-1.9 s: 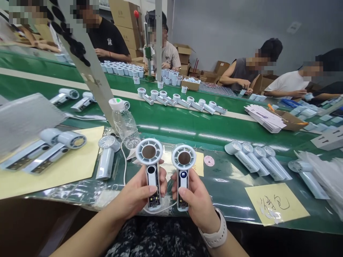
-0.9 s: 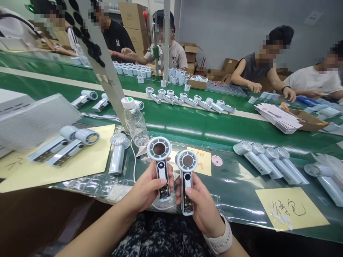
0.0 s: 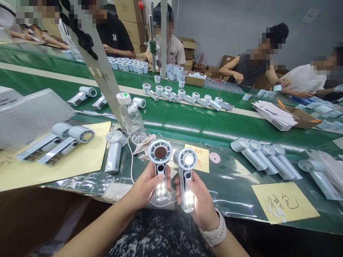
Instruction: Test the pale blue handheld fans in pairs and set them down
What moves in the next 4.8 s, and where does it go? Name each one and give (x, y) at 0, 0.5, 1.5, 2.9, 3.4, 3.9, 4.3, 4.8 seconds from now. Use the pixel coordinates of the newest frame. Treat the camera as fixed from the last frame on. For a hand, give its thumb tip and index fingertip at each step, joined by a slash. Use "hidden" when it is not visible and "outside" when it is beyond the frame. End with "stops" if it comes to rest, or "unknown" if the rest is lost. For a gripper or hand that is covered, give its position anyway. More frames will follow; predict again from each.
pale blue handheld fan: (160, 169) (164, 168) (164, 173) (148, 211) (153, 197) (157, 186) (160, 178) (165, 193)
pale blue handheld fan: (186, 178) (191, 174) (193, 183) (195, 220) (257, 193) (238, 194) (226, 196) (211, 197)
left hand: (166, 175)/(168, 169) (172, 175)/(168, 166) (165, 168)/(172, 172) (168, 195)/(170, 190) unknown
right hand: (187, 179)/(179, 177) (193, 171)/(185, 173) (199, 170)/(187, 172) (198, 222)/(198, 202) (244, 201)/(236, 173) unknown

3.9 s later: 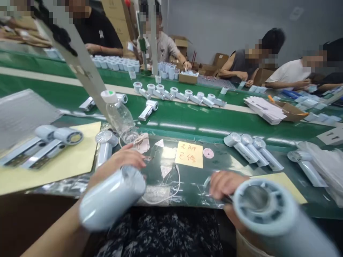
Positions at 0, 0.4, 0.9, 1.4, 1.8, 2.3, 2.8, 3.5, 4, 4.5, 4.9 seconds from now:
pale blue handheld fan: (147, 184) (150, 176) (156, 191) (191, 159) (204, 147) (220, 148) stops
pale blue handheld fan: (227, 187) (215, 189) (201, 192) (168, 168) (217, 147) (233, 149) stops
pale blue handheld fan: (105, 146) (105, 146) (105, 146) (105, 146) (105, 146) (90, 152) (45, 168) (116, 177) (117, 171) (105, 172) (87, 178)
pale blue handheld fan: (148, 109) (148, 109) (148, 109) (148, 109) (148, 109) (148, 109) (121, 110) (97, 172) (130, 159) (107, 161) (107, 162)
white charging cable: (150, 202) (150, 202) (150, 202) (150, 202) (150, 202) (150, 202) (150, 202) (145, 207) (123, 228) (118, 231) (116, 227)

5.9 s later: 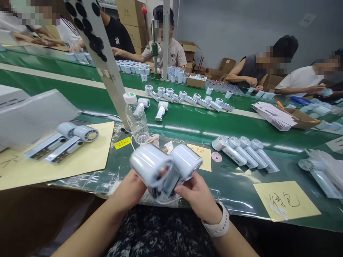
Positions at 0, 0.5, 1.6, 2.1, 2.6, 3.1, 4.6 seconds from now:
pale blue handheld fan: (152, 170) (157, 163) (153, 164) (156, 167) (154, 170) (163, 174) (171, 179)
pale blue handheld fan: (180, 167) (194, 167) (190, 169) (188, 172) (189, 175) (187, 180) (194, 180)
left hand: (148, 169)/(158, 159) (163, 177)/(165, 159) (162, 170)/(163, 158) (161, 175)/(165, 167) (161, 176)/(165, 169) (162, 170)/(165, 163) (170, 179)/(173, 166)
right hand: (174, 186)/(172, 168) (190, 173)/(185, 167) (186, 176)/(183, 169) (188, 176)/(181, 170) (187, 176)/(181, 172) (196, 170)/(183, 172) (199, 168)/(190, 165)

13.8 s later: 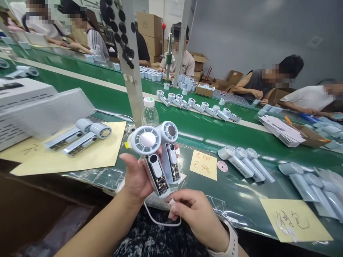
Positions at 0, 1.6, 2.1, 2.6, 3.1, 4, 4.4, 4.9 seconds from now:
pale blue handheld fan: (152, 160) hidden (176, 177) (178, 177) (172, 175) (156, 174) (150, 173) (174, 184)
pale blue handheld fan: (171, 151) (189, 162) (203, 183) (199, 182) (198, 182) (196, 180) (199, 182) (201, 191)
white charging cable: (151, 218) (150, 173) stops
right hand: (168, 205)/(166, 208) (184, 195)/(181, 170) (201, 191)/(195, 176) (198, 188)/(190, 183) (195, 190)/(191, 178) (194, 181)/(189, 177) (202, 179)/(195, 176) (210, 180)/(193, 176)

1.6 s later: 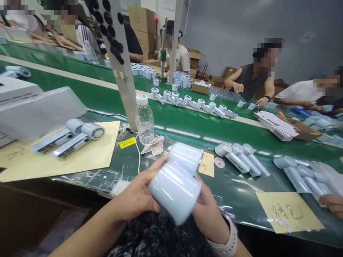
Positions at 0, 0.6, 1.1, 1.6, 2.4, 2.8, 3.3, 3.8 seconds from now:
pale blue handheld fan: hidden (172, 176) (174, 176) (168, 174) (152, 173) (145, 173) (171, 183) (176, 178)
pale blue handheld fan: (185, 160) (200, 181) (196, 180) (195, 180) (193, 178) (196, 179) (197, 189) (203, 190)
right hand: (180, 194)/(177, 169) (198, 190)/(192, 174) (194, 186)/(187, 181) (192, 188)/(188, 177) (191, 179)/(186, 175) (199, 177)/(192, 174) (206, 178)/(190, 174) (211, 175)/(198, 178)

